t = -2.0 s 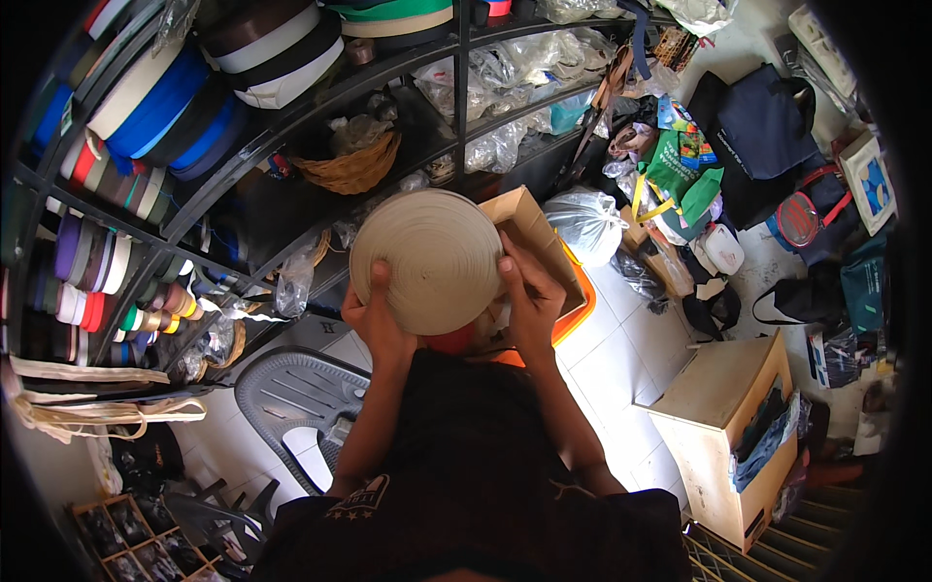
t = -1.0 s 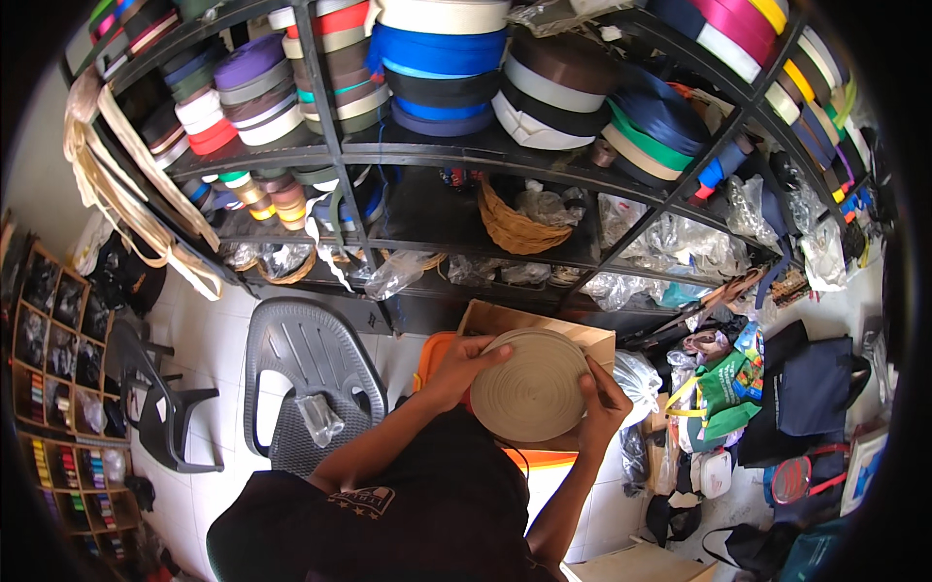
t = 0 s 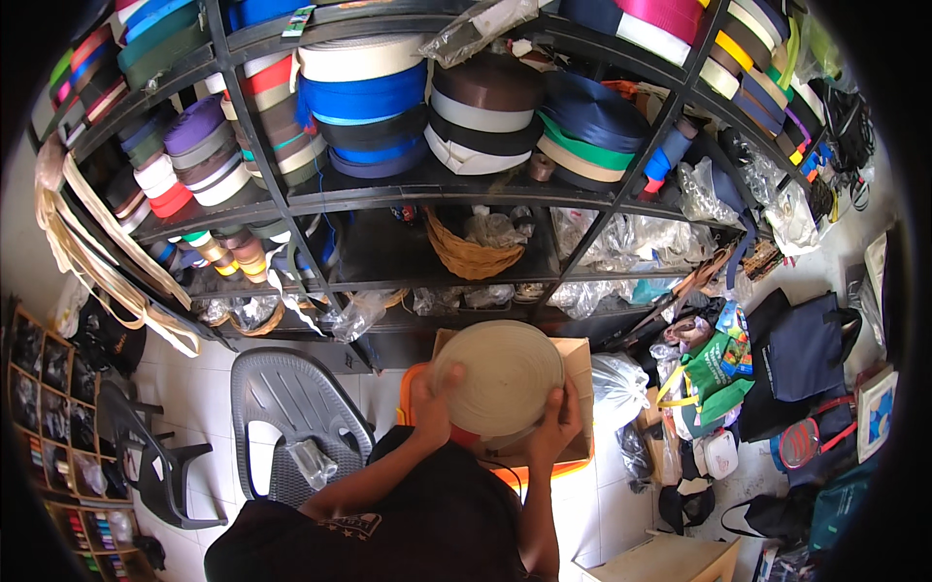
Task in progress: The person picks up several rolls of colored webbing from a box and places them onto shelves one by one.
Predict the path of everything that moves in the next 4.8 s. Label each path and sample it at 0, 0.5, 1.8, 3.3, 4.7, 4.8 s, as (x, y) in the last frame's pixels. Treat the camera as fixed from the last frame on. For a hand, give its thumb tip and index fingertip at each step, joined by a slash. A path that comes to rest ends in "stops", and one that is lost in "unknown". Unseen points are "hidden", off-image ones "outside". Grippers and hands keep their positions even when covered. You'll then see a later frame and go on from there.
large beige webbing roll: (498, 378) (487, 396) (513, 346) (498, 355) (540, 81) (523, 75)
left hand: (455, 369)/(457, 362) (467, 376)/(460, 371) (474, 369)/(476, 354) (451, 367)/(444, 350) (515, 252)/(513, 232) (503, 267)/(502, 249)
right hand: (558, 388)/(563, 370) (550, 396)/(559, 374) (580, 374)/(580, 349) (579, 371)/(570, 351) (586, 90)/(589, 92) (567, 75)/(571, 81)

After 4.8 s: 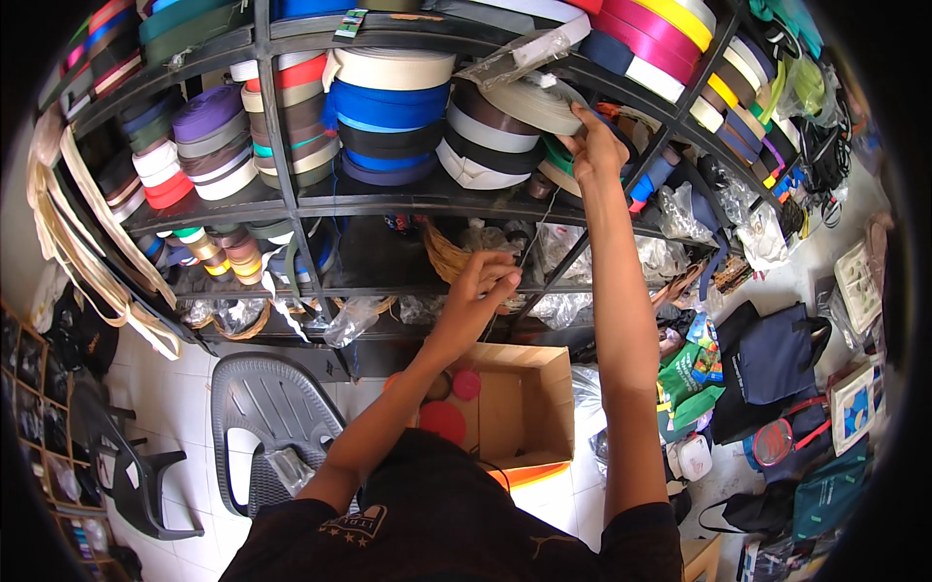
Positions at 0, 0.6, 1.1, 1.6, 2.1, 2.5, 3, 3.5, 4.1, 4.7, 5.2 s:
large beige webbing roll: (533, 100) (500, 87) hidden hidden hidden hidden hidden hidden (502, 88) stops
red webbing roll: (443, 423) (443, 423) (443, 423) (443, 423) (435, 433) (437, 432) (447, 441) (466, 444) (489, 388) (599, 193) (596, 122)
left hand: (512, 276)/(508, 260) (509, 349)/(505, 337) (454, 356)/(453, 354) (432, 435)/(430, 431) (420, 428)/(423, 420) (427, 426)/(429, 414) (429, 426)/(431, 411) (455, 450)/(455, 444) (464, 398)/(447, 393) (566, 231)/(551, 213) (524, 303)/(523, 292)
right hand: (573, 105)/(575, 110) (551, 85)/(557, 95) (553, 235)/(549, 227) (457, 461)/(467, 456) (453, 478)/(463, 472) (449, 474)/(461, 474) (450, 471)/(464, 470) (460, 462)/(465, 464) (493, 430)/(488, 415) (627, 241)/(617, 220) (619, 134)/(609, 134)

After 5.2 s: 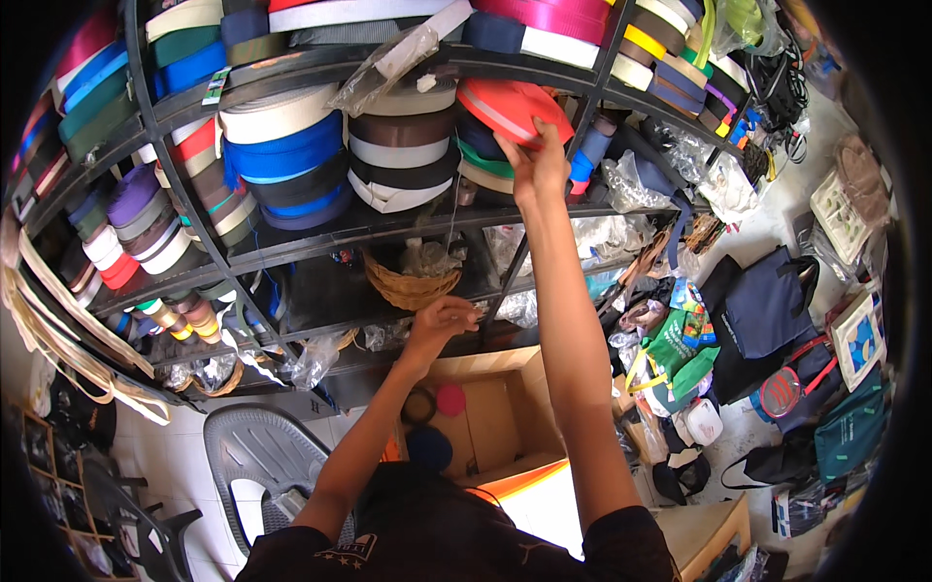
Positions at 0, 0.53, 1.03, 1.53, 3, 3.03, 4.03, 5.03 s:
red webbing roll: (514, 111) (515, 107) (519, 113) (525, 123) hidden hidden (521, 129) (521, 129)
bright blue webbing roll: (428, 448) (428, 448) (428, 448) (428, 448) (426, 450) (424, 449) (485, 411) (525, 118)
left hand: (472, 317)/(471, 305) (466, 116)/(448, 86) (464, 119)/(440, 93) (485, 157)/(478, 131) (423, 463)/(412, 440) (423, 462)/(411, 440) (462, 404)/(454, 397) (514, 127)/(475, 105)
right hand: (539, 118)/(531, 121) (527, 103)/(525, 110) (542, 115)/(536, 123) (542, 146)/(534, 176) (435, 463)/(449, 449) (434, 461)/(448, 447) (507, 417)/(515, 406) (539, 151)/(578, 135)

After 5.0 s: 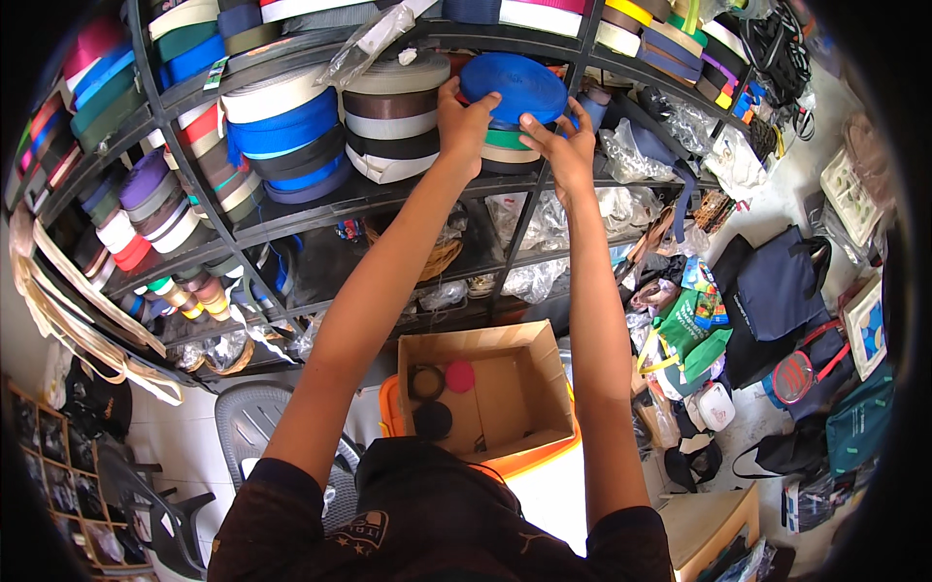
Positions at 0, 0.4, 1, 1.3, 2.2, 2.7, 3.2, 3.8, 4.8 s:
navy webbing roll: (433, 420) (433, 420) (433, 420) (433, 420) (432, 423) (432, 423) (456, 395) (476, 335) (496, 250)
left hand: (500, 96)/(463, 78) (503, 91)/(467, 73) (472, 263)/(470, 259) (450, 397)/(447, 394) (431, 428)/(422, 418) (429, 424)/(422, 415) (445, 398)/(433, 387) (457, 336)/(448, 315) (468, 239)/(451, 230)
right hand: (525, 117)/(567, 101) (515, 86)/(551, 83) (505, 259)/(506, 257) (460, 394)/(466, 390) (433, 424)/(447, 418) (440, 428)/(449, 424) (466, 402)/(476, 397) (491, 342)/(499, 337) (506, 269)/(536, 257)

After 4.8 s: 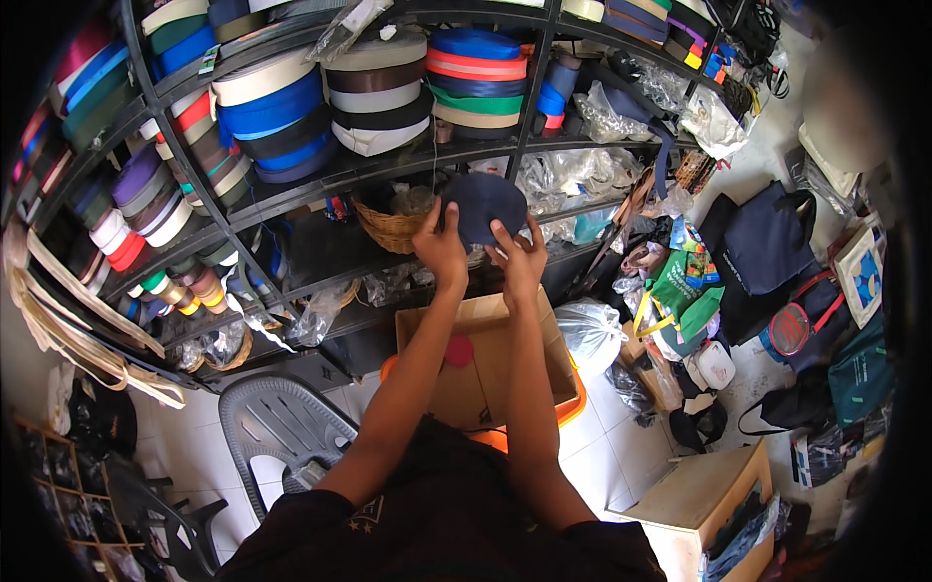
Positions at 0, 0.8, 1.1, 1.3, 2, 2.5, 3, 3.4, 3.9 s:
navy webbing roll: (484, 208) (491, 58) (489, 55) (491, 44) (498, 39) (495, 42) (478, 33) hidden hidden
left hand: (456, 202)/(439, 196) (476, 65)/(437, 56) (476, 63)/(431, 52) (479, 42)/(439, 36) (483, 34)/(441, 25) (482, 44)/(451, 30) (473, 43)/(451, 16) (456, 274)/(458, 268) (432, 378)/(424, 369)
right hand: (495, 227)/(522, 217) (496, 79)/(542, 73) (498, 75)/(541, 71) (498, 56)/(537, 57) (496, 41)/(528, 41) (484, 44)/(527, 39) (488, 48)/(511, 39) (490, 256)/(495, 251) (458, 377)/(463, 370)

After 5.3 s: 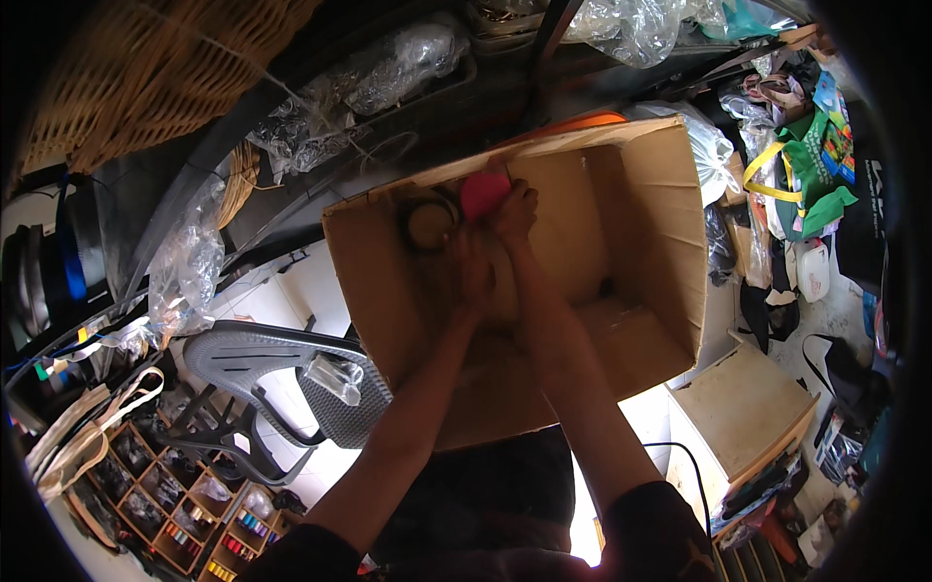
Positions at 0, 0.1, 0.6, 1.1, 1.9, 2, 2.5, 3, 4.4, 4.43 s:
small pink webbing roll: (485, 195) (488, 195) (528, 260) (555, 344) (579, 318) (580, 308) (548, 276) (520, 277) (526, 293) (530, 292)
left hand: (479, 258)/(474, 226) (478, 257)/(472, 227) (526, 278)/(531, 248) (534, 337)/(548, 304) (523, 328)/(540, 293) (510, 327)/(526, 291) (481, 313)/(479, 266) (442, 342)/(435, 286) (470, 461)/(411, 257) (473, 455)/(417, 256)
right hand: (485, 208)/(517, 182) (487, 206)/(515, 185) (534, 271)/(531, 248) (558, 355)/(567, 321) (612, 333)/(611, 304) (616, 310)/(612, 283) (585, 280)/(583, 257) (558, 295)/(575, 248) (502, 452)/(622, 271) (504, 444)/(622, 267)

